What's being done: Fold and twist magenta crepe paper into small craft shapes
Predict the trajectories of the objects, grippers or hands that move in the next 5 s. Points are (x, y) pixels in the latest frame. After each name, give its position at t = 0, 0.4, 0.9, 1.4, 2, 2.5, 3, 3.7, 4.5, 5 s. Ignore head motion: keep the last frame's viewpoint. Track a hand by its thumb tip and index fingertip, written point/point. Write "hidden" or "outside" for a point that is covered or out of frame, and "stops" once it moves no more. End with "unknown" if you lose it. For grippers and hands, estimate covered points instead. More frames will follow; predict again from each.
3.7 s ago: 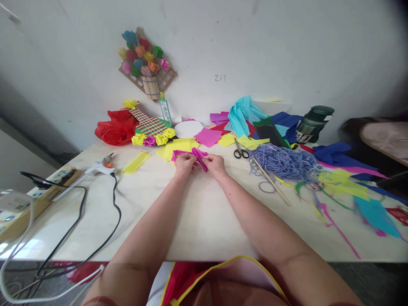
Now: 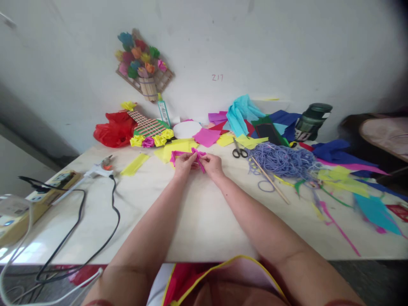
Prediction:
folded magenta crepe paper strip: (198, 158) (198, 158) (199, 158) (195, 157) (193, 158) (192, 156) (205, 156) (205, 156) (200, 150) (204, 152)
left hand: (199, 153)/(196, 157) (196, 153)/(195, 156) (200, 155)/(198, 159) (196, 152)/(193, 157) (191, 149)/(187, 157) (185, 148)/(183, 155) (163, 146)/(169, 148) (177, 158)/(172, 160) (197, 157)/(196, 158) (203, 160)/(203, 161)

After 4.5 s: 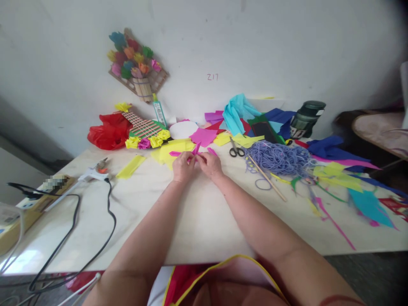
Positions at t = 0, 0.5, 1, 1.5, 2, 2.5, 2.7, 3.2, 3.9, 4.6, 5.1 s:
folded magenta crepe paper strip: (196, 150) (201, 152) (199, 156) (188, 153) (175, 151) (176, 150) (172, 150) (183, 154) (187, 154) stops
folded magenta crepe paper strip: hidden hidden hidden (202, 156) (198, 157) (189, 160) (190, 158) (193, 148) (198, 154) stops
left hand: (194, 157)/(193, 158) (200, 161)/(200, 161) (200, 160)/(194, 152) (188, 153)/(185, 157) (172, 150)/(170, 154) (175, 149)/(172, 154) (170, 149)/(168, 155) (181, 154)/(178, 158) (187, 157)/(184, 158) (189, 156)/(185, 159) (189, 152)/(183, 157)
right hand: (198, 156)/(197, 158) (204, 156)/(201, 160) (202, 157)/(201, 161) (211, 153)/(208, 150) (203, 157)/(201, 156) (198, 161)/(193, 155) (198, 161)/(196, 159) (200, 156)/(199, 156) (195, 159)/(193, 162) stops

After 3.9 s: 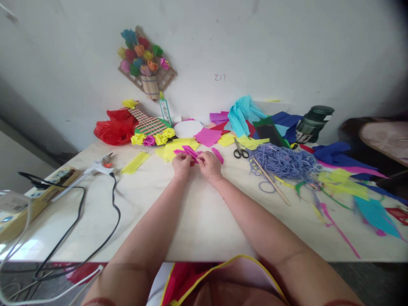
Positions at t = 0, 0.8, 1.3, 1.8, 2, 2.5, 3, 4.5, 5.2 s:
left hand: (192, 155)/(188, 157) (193, 155)/(189, 158) (194, 151)/(188, 155) (194, 156)/(193, 155) (196, 156)/(194, 156) (200, 158)/(198, 159) (201, 159)/(200, 162) (193, 155)/(193, 160) (197, 152)/(194, 158)

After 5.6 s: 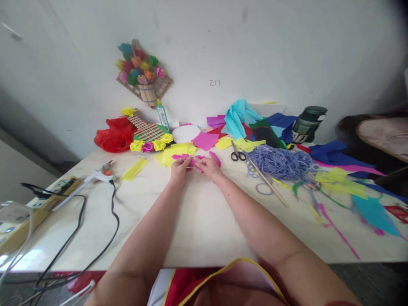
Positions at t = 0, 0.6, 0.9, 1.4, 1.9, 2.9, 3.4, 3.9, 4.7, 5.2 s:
folded magenta crepe paper strip: (192, 162) (193, 165) (193, 168) (192, 170) (191, 168) (192, 154) (193, 154) (190, 156) stops
left hand: (192, 157)/(188, 163) (188, 161)/(187, 165) (187, 165)/(187, 166) (182, 163)/(183, 158) (183, 161)/(188, 159) (192, 157)/(192, 155) (192, 155)/(190, 157) (189, 158)/(187, 161) stops
right hand: (195, 163)/(199, 169) (196, 166)/(195, 166) (199, 167)/(195, 165) (199, 168)/(195, 167) (196, 171)/(190, 169) (200, 163)/(194, 158) (198, 164)/(193, 157) (196, 164)/(191, 157) (208, 163)/(201, 160) (205, 157)/(198, 153)

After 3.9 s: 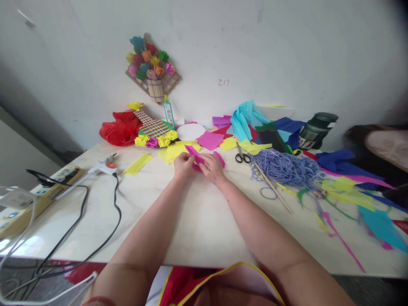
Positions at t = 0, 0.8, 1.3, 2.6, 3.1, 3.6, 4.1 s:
left hand: (194, 156)/(192, 159) (189, 155)/(186, 158) (191, 157)/(189, 159) (193, 154)/(190, 156) (196, 153)/(196, 155) (201, 156)/(200, 158) (202, 156)/(201, 159)
right hand: (201, 162)/(196, 156) (212, 163)/(206, 159) (210, 157)/(204, 152) (201, 163)/(193, 157) (202, 163)/(196, 155) (205, 159)/(203, 152) (205, 159)/(203, 151)

